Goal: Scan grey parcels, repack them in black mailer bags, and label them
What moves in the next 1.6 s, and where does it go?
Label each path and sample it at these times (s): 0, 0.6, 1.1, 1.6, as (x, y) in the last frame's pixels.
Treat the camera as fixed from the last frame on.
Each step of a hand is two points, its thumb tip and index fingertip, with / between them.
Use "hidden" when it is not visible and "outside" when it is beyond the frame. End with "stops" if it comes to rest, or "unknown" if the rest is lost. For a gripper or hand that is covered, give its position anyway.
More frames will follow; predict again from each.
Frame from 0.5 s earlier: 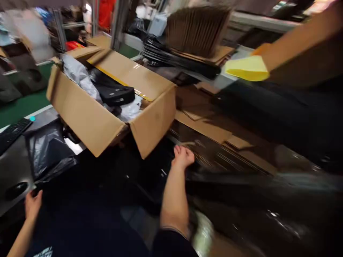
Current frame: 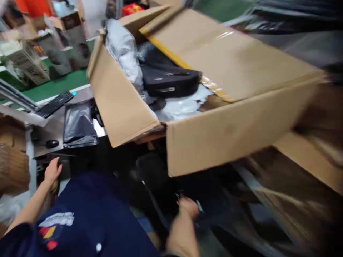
black mailer bag: (79, 125) (84, 128) (85, 132) (79, 122)
left hand: (59, 165)/(58, 159) (65, 140)/(73, 134) (67, 149)/(74, 143) (58, 130)/(61, 134)
right hand: (185, 187)/(177, 190) (105, 137)/(98, 133) (102, 143)/(96, 140) (100, 122)/(101, 127)

